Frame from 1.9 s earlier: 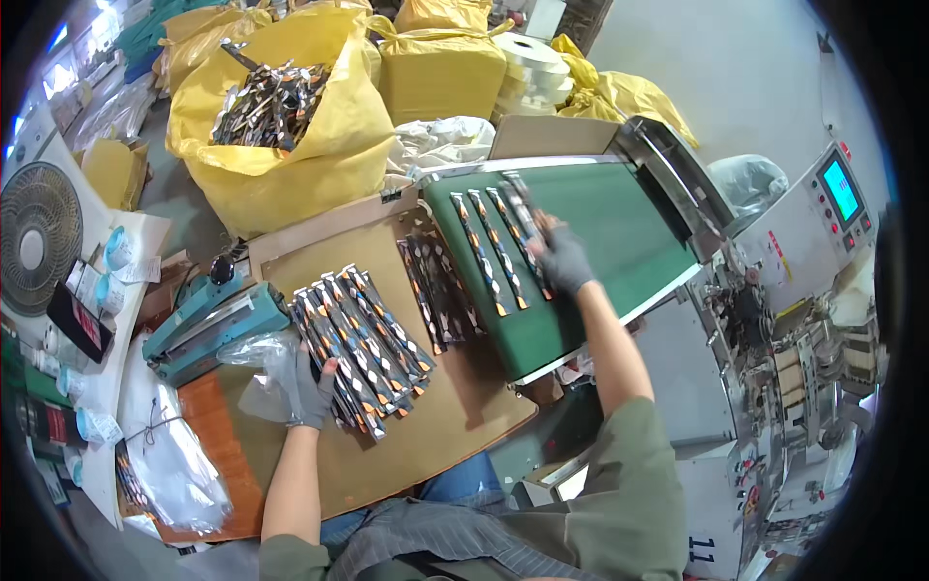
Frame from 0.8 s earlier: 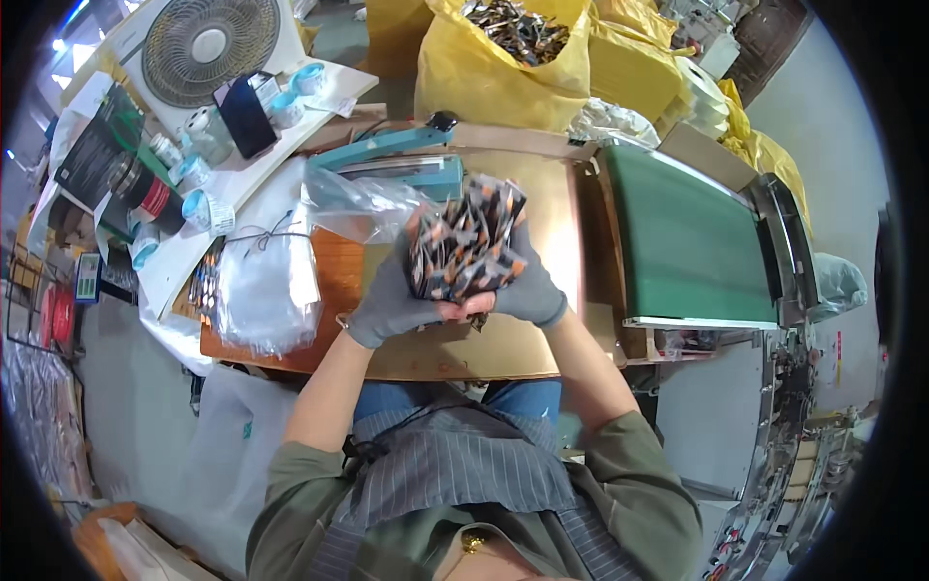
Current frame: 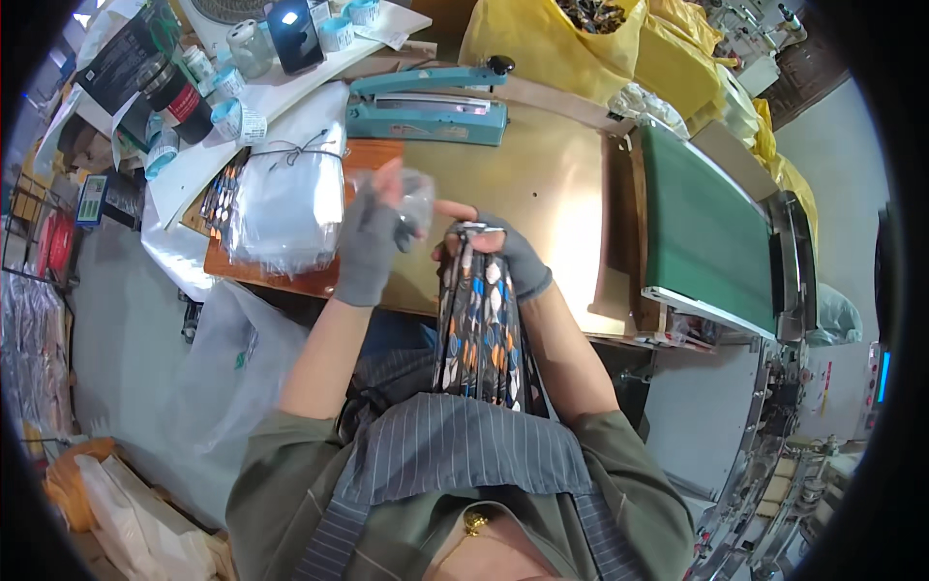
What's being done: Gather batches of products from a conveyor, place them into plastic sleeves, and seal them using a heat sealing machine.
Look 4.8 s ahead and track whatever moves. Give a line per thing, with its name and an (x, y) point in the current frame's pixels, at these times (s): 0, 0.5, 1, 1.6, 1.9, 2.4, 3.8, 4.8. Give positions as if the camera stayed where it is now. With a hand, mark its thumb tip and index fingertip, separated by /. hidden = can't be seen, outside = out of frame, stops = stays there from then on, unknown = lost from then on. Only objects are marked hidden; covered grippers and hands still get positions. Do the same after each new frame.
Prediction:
bundle of wrapped chopsticks: (480, 322) (470, 326) (506, 172) (537, 196) (515, 177) (431, 177) (403, 193) (403, 193)
clear plastic sleeve: (404, 199) (467, 309) (506, 172) (537, 196) (516, 174) (432, 173) (403, 193) (403, 193)
teal heat sealer: (428, 106) (428, 106) (428, 106) (428, 106) (428, 106) (423, 90) (447, 108) (447, 108)
left hand: (427, 205)/(437, 191) (456, 375)/(438, 380) (440, 158)/(424, 166) (498, 134)/(497, 139) (510, 159)/(497, 133) (420, 150)/(417, 154) (344, 217)/(333, 215) (386, 174)/(428, 180)
right hand: (477, 239)/(444, 229) (498, 356)/(470, 351) (576, 146)/(573, 142) (595, 153)/(613, 126) (537, 135)/(541, 150) (457, 31)/(476, 34) (478, 264)/(492, 238) (499, 227)/(507, 231)

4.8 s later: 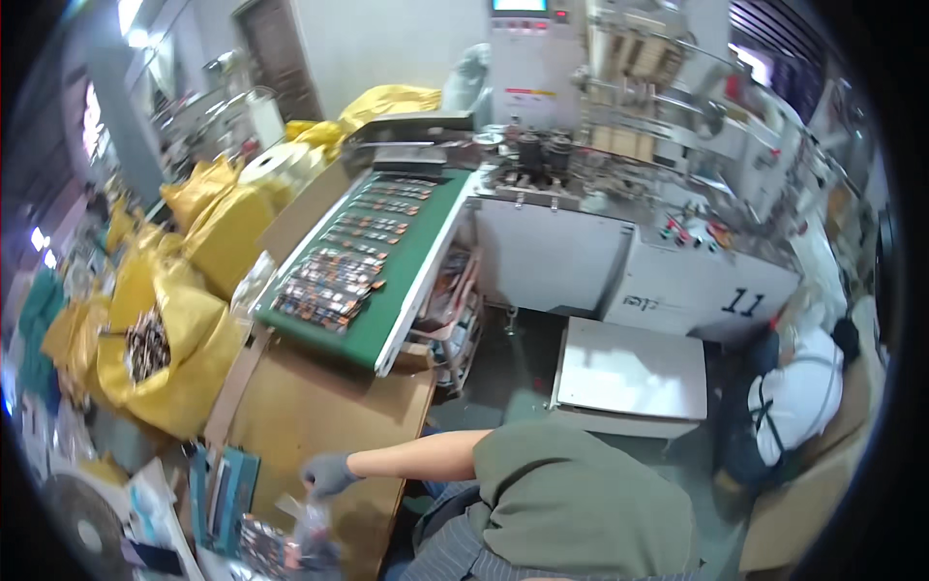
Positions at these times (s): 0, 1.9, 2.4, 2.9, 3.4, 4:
bundle of wrapped chopsticks: (331, 283) (331, 283) (331, 283) (331, 283) (304, 390) (281, 431)
clear plastic sleeve: (308, 520) (273, 504) (273, 499) (275, 522) (273, 524) (265, 517)
left hand: (264, 545)/(273, 520) (292, 473)/(268, 484) (291, 470)/(267, 479) (295, 475)/(275, 485) (300, 474)/(278, 483) (301, 469)/(279, 472)
right hand: (308, 489)/(314, 482) (367, 467)/(352, 442) (368, 466)/(353, 440) (374, 465)/(359, 441) (295, 382)/(304, 343) (347, 243)/(371, 217)

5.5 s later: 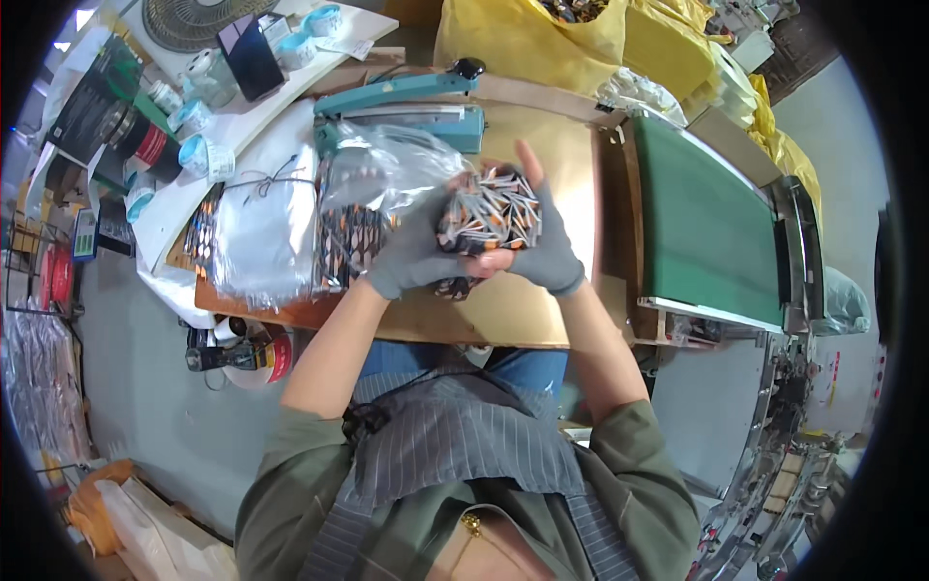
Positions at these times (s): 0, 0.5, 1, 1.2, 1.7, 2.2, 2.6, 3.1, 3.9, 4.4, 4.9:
bundle of wrapped chopsticks: (353, 232) (353, 232) (353, 232) (353, 232) (353, 232) (353, 232) (353, 232) (353, 232) (353, 232) (365, 245) (409, 238)
clear plastic sleeve: (353, 232) (353, 232) (353, 232) (353, 232) (353, 232) (353, 232) (353, 232) (353, 232) (353, 232) (365, 245) (408, 239)
bundle of wrapped chopsticks: (491, 218) (461, 366) (444, 355) (447, 351) (506, 194) (519, 234) (439, 242) (392, 184) (379, 199) (360, 219) (406, 222)
clear plastic sleeve: (389, 167) (415, 237) (442, 310) (446, 349) (505, 194) (517, 228) (440, 238) (394, 180) (379, 203) (364, 214) (409, 218)
large clear plastic bag: hidden hidden hidden hidden hidden hidden hidden hidden hidden (356, 419) (286, 378)
left hand: (489, 269)/(475, 180) (434, 296)/(459, 264) (434, 350)/(405, 355) (451, 416)/(426, 416) (441, 151)/(428, 161) (485, 183)/(490, 181) (459, 211)/(456, 173) (393, 153)/(384, 156) (372, 170)/(364, 167) (368, 460)/(329, 468) (205, 417)/(219, 416)
right hand: (491, 261)/(520, 147) (463, 280)/(427, 263) (465, 348)/(441, 331) (474, 422)/(465, 382) (602, 166)/(601, 160) (645, 154)/(648, 139) (493, 134)/(511, 158) (407, 36)/(433, 28) (464, 97)/(469, 92) (372, 199)/(366, 195) (424, 202)/(415, 200)

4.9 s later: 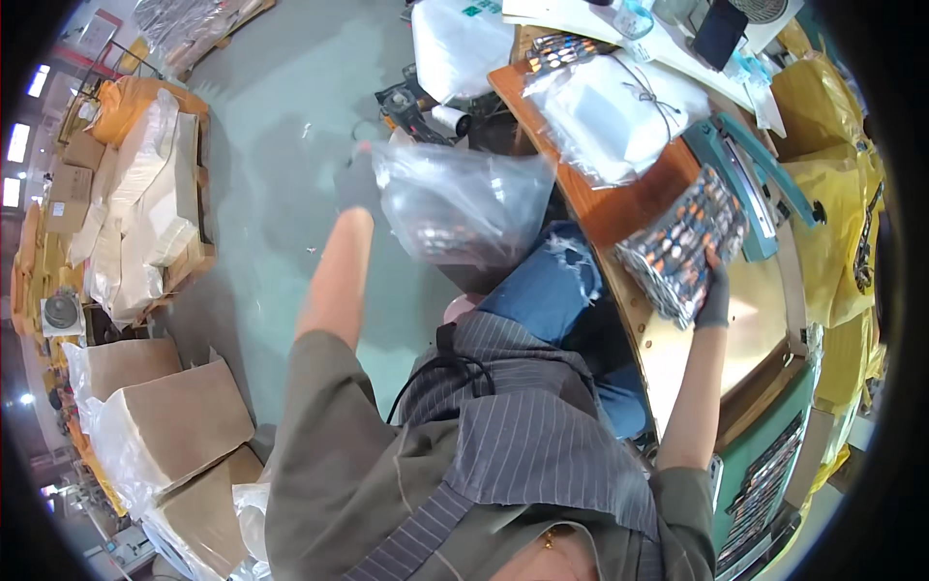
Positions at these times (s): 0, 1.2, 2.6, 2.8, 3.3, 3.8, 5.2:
bundle of wrapped chopsticks: (679, 254) (360, 67) (433, 168) (435, 146) (472, 205) stops
clear plastic sleeve: (679, 254) (355, 63) (434, 158) (438, 144) hidden hidden hidden
bundle of wrapped chopsticks: (685, 243) (392, 72) (433, 171) (434, 147) (472, 205) stops
clear plastic sleeve: (685, 243) (401, 80) (433, 175) (427, 151) hidden hidden hidden
large clear plastic bag: (464, 206) (374, 146) (435, 164) (416, 182) (416, 166) (516, 204) (516, 204)
strip of patterned chopstick wrappers: hidden hidden hidden (734, 509) (734, 509) (750, 464) (723, 386)
left hand: (364, 144)/(369, 158) (363, 187)/(354, 169) (338, 186)/(337, 180) (309, 151)/(310, 166) (327, 133)/(314, 125) (511, 192)/(475, 172) (684, 379)/(665, 402)
right hand: (711, 250)/(696, 238) (415, 111)/(451, 66) (432, 200)/(435, 192) (430, 153)/(434, 150) (519, 65)/(535, 54) (721, 502)/(721, 508) (743, 420)/(732, 406)

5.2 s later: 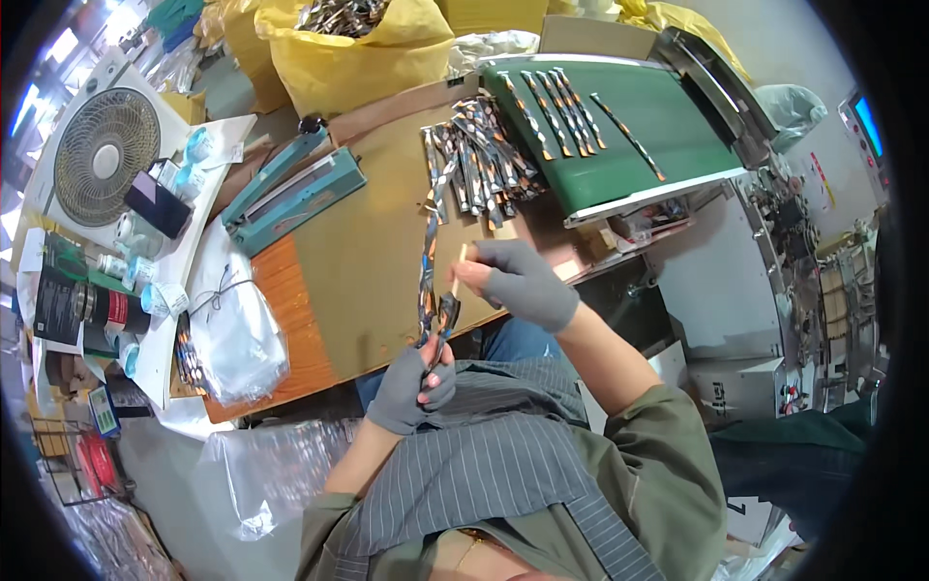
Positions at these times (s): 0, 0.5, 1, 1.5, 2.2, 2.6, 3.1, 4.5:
strip of patterned chopstick wrappers: (433, 290) (430, 325) (479, 314) (491, 298) (624, 231) (676, 249) (650, 223) hidden
bare wooden chopsticks: (459, 269) (481, 262) (509, 245) (637, 220) (728, 254) (738, 262) (780, 236) hidden
left hand: (426, 336)/(444, 361) (419, 370)/(447, 398) (455, 333)/(477, 358) (468, 310)/(486, 328) (629, 262)/(624, 267) (668, 276)/(659, 282) (638, 253)/(633, 249) (414, 174)/(394, 178)
right hand: (465, 266)/(454, 276) (444, 275)/(445, 282) (530, 231)/(513, 245) (683, 184)/(673, 181) (770, 239)/(767, 228) (770, 236)/(758, 219) (788, 246)/(784, 241) (463, 144)/(497, 120)

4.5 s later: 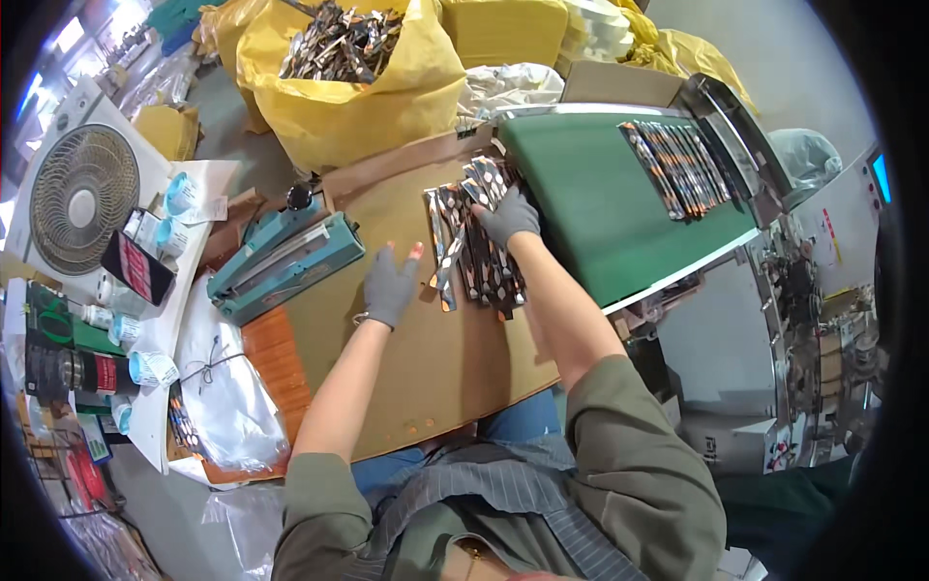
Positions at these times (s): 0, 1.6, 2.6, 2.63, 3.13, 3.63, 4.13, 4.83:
bundle of wrapped chopsticks: (476, 240) (419, 464) (420, 461) (419, 460) (423, 457) (414, 451) (425, 470) (375, 367)
single wrapped chopstick pair: hidden hidden (253, 441) (282, 436) hidden hidden hidden hidden
clear plastic sleeve: hidden hidden hidden hidden (230, 410) (326, 401) (354, 386) (372, 381)
left hand: (422, 247)/(398, 244) (215, 421)/(209, 416) (259, 470)/(268, 466) (281, 480)/(300, 476) (233, 426)/(221, 422) (293, 414)/(297, 394) (385, 448)/(376, 452) (314, 349)/(311, 347)
right hand: (477, 210)/(515, 181) (355, 422)/(355, 424) (350, 416)/(331, 405) (345, 418)/(325, 404) (369, 408)/(350, 400) (372, 398)/(356, 391) (388, 393)/(360, 386) (392, 338)/(388, 324)

